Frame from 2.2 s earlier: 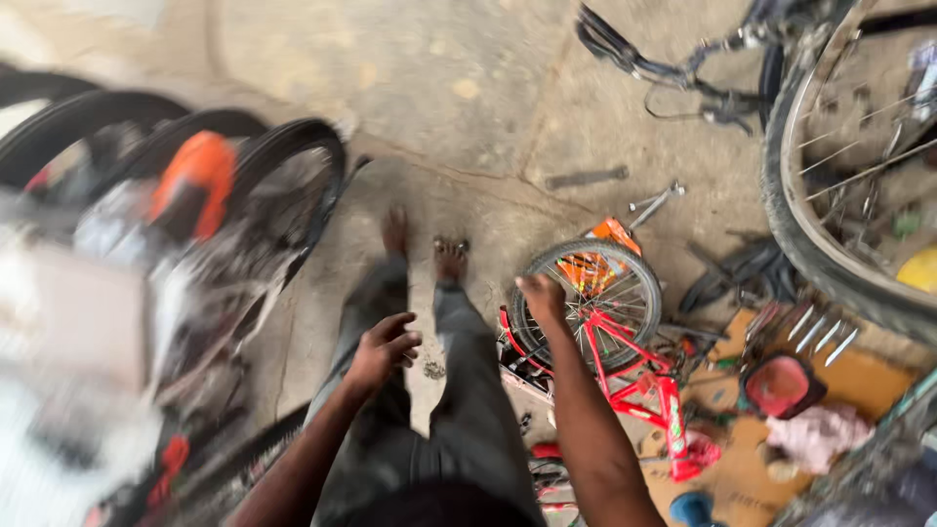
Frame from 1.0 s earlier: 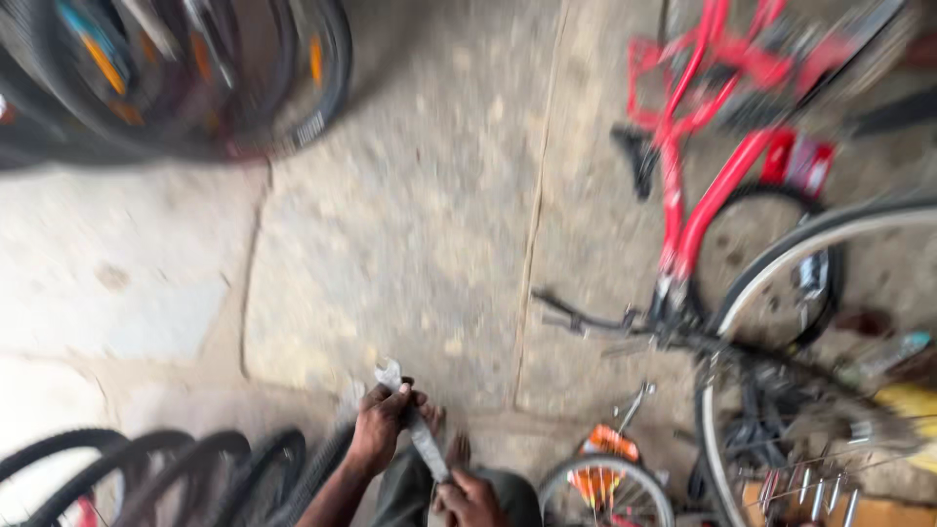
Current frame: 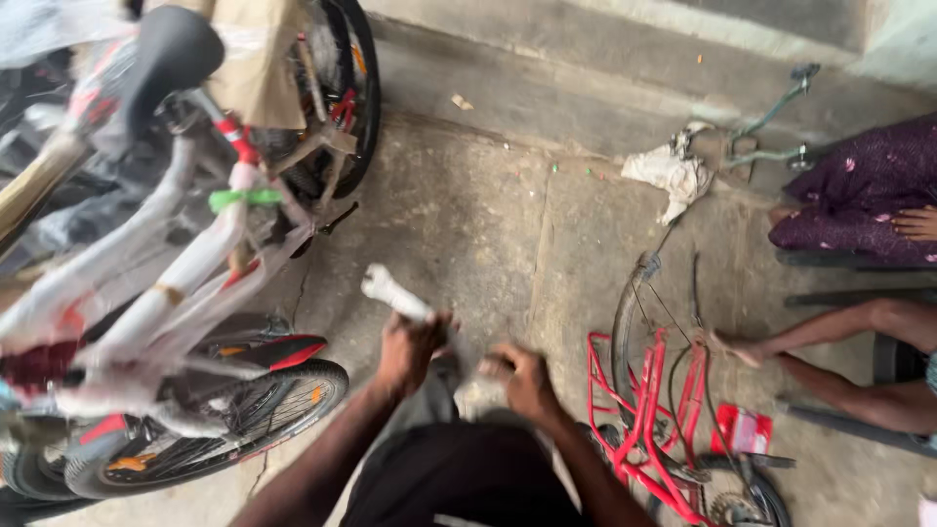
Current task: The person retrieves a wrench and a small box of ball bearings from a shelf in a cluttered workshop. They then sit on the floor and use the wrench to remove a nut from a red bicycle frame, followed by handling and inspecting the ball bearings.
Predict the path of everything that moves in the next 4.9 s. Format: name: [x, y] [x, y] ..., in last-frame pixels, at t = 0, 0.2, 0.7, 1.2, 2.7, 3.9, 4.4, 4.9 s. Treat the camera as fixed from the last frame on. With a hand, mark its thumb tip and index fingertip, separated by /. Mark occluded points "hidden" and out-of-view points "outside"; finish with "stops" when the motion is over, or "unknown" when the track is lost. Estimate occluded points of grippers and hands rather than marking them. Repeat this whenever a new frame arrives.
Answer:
long flat steel wrench: [432, 322] [466, 198] outside outside outside outside outside outside
left hand: [433, 317]/[431, 310] [458, 173]/[459, 171] outside outside outside outside outside outside
right hand: [484, 354]/[489, 341] [518, 221]/[521, 216] outside outside outside outside outside outside

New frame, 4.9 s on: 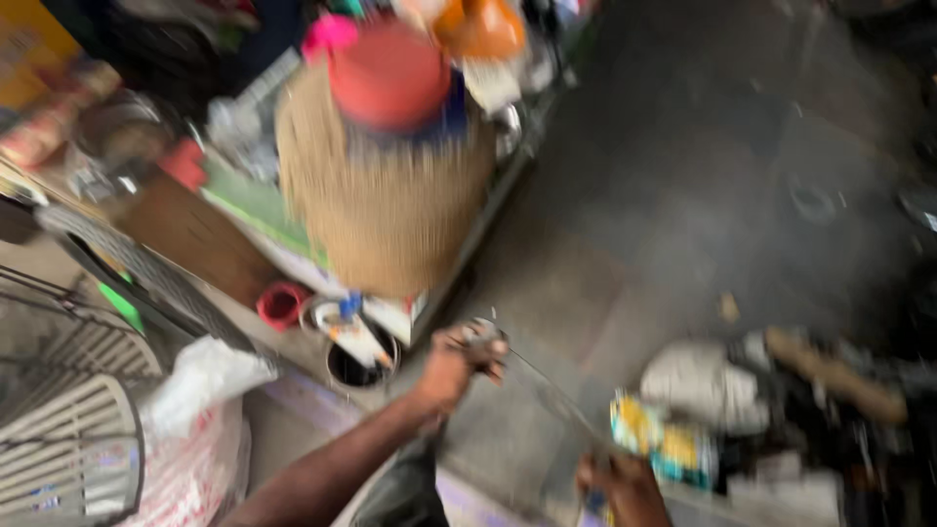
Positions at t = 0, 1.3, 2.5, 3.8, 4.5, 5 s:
long flat steel wrench: [545, 384] outside outside outside outside outside
left hand: [499, 345]/[492, 341] outside outside outside outside outside
right hand: [589, 472]/[585, 467] [769, 0]/outside outside outside outside outside

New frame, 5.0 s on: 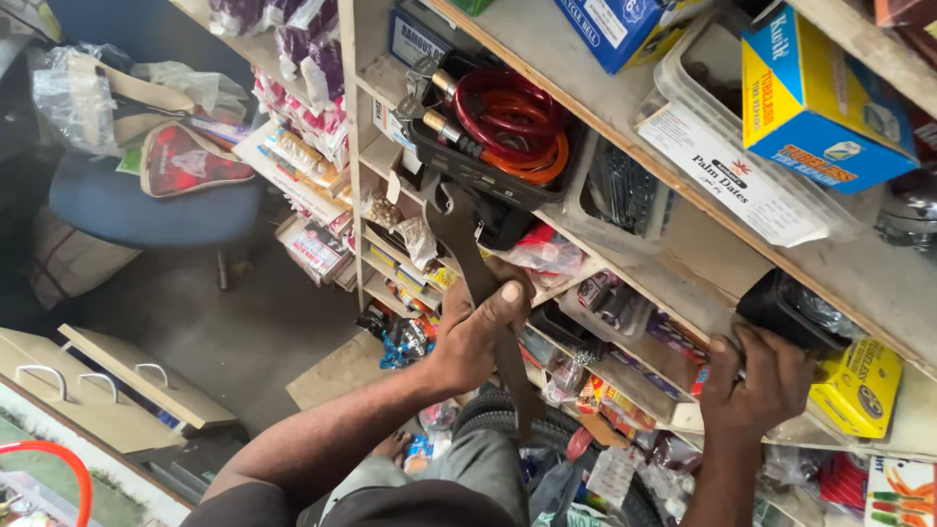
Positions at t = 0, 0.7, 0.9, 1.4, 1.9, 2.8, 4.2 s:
long flat steel wrench: [488, 305] [512, 251] [597, 278] [455, 127] [380, 81] [388, 163] [507, 399]
left hand: [511, 292]/[522, 303] [550, 222]/[559, 234] [606, 321]/[587, 298] [485, 145]/[502, 111] [388, 99]/[425, 109] [382, 188]/[409, 185] [530, 416]/[533, 417]
right hand: [726, 339]/[735, 333] [738, 355]/[737, 352] [748, 361]/[742, 360] [564, 171]/[556, 146] outside [578, 70]/[592, 39] [538, 443]/[559, 440]

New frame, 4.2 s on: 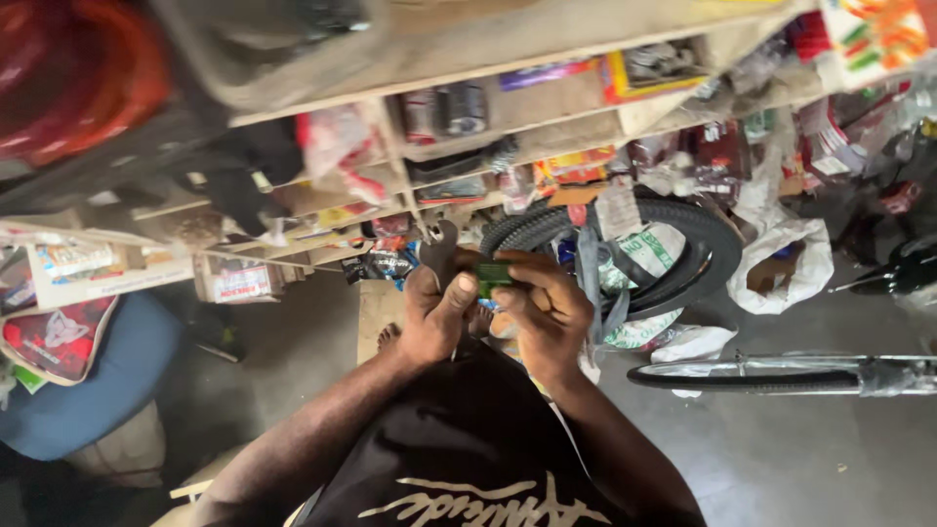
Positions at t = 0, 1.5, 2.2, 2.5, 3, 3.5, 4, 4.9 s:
long flat steel wrench: [445, 281] [551, 306] [532, 262] [506, 255] [571, 237] [591, 222] [589, 211] [583, 200]
small green box of ball bearings: [493, 277] [558, 263] [545, 236] [520, 231] [596, 202] [609, 193] [608, 187] [604, 169]
black plastic parts tub: outside outside outside outside [639, 22] [625, 34] [646, 27] [633, 22]
left hand: [473, 277]/[484, 267] [550, 233]/[567, 247] [539, 196]/[548, 206] [511, 189]/[519, 206] [605, 148]/[621, 149] [610, 141]/[615, 140] [610, 135]/[617, 140] [599, 112]/[605, 128]
right hand: [501, 289]/[514, 271] [574, 328]/[575, 313] [643, 136]/[690, 85] outside [655, 130]/[666, 99] [649, 69]/outside [684, 15]/outside [710, 22]/outside

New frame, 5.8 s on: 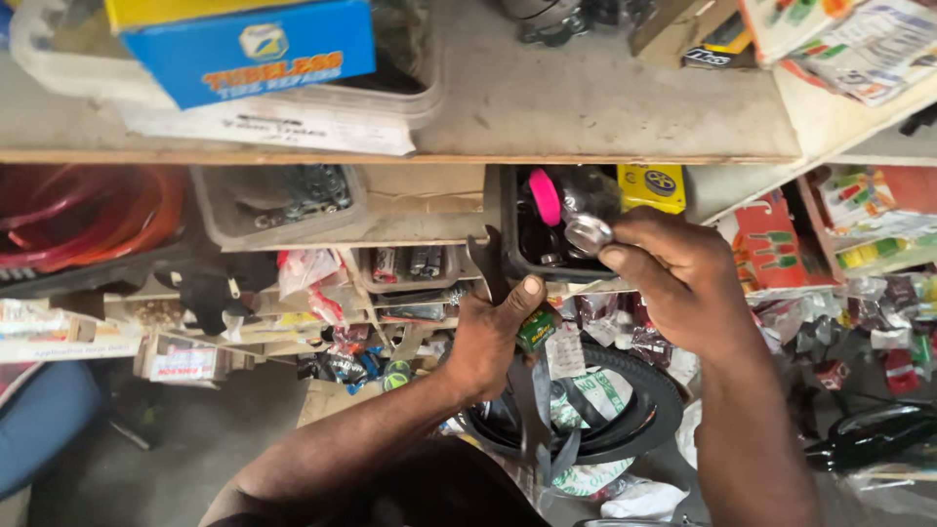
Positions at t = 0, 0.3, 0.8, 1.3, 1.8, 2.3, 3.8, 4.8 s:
long flat steel wrench: [515, 351] [516, 339] [556, 475] outside outside outside hidden hidden
small green box of ball bearings: [536, 328] [520, 290] [573, 514] outside outside outside outside hidden
black plastic parts tub: [559, 221] [556, 206] [521, 163] hidden hidden hidden hidden hidden
shiny steel ring nut: [589, 234] [681, 303] outside outside outside outside hidden hidden
left hand: [537, 279]/[549, 295] [507, 229]/[539, 267] [606, 485]/[601, 494] outside outside outside unknown
right hand: [606, 255]/[601, 238] [682, 338]/[678, 324] outside outside outside outside unknown

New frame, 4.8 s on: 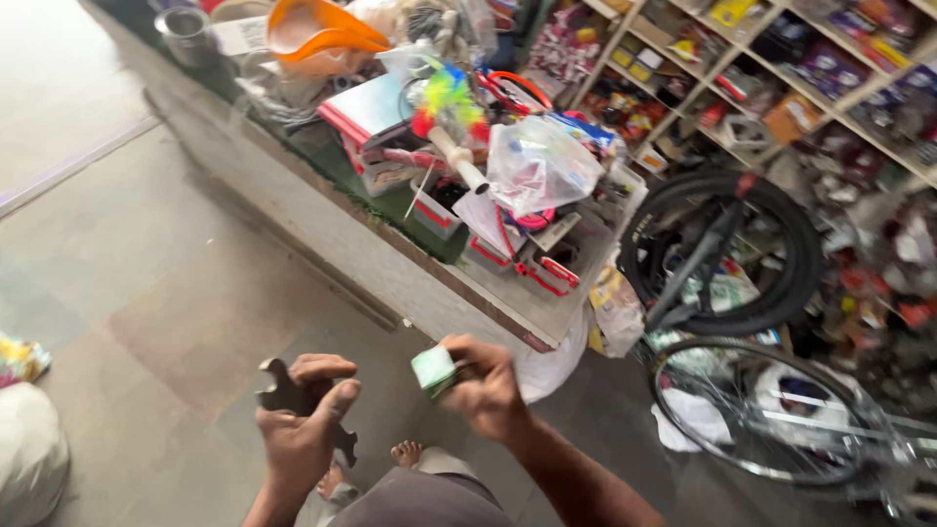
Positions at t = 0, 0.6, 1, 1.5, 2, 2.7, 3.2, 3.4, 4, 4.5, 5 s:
long flat steel wrench: [307, 410] [373, 438] [467, 440] [522, 403] [267, 292] outside outside outside outside outside outside
small green box of ball bearings: [435, 369] [437, 422] [508, 437] [555, 401] [299, 259] outside outside outside outside outside outside
shiny steel ring nut: hidden hidden hidden hidden hidden [132, 111] outside outside outside outside outside
left hand: [351, 386]/[346, 374] [438, 462]/[422, 396] [517, 471]/[505, 416] [560, 423]/[554, 381] [300, 271]/[300, 253] outside outside outside outside outside outside
right hand: [460, 388]/[440, 354] [456, 436]/[436, 412] [526, 442]/[503, 434] [574, 409]/[547, 402] [377, 310]/[369, 307] [120, 99]/[118, 106] outside outside outside outside outside

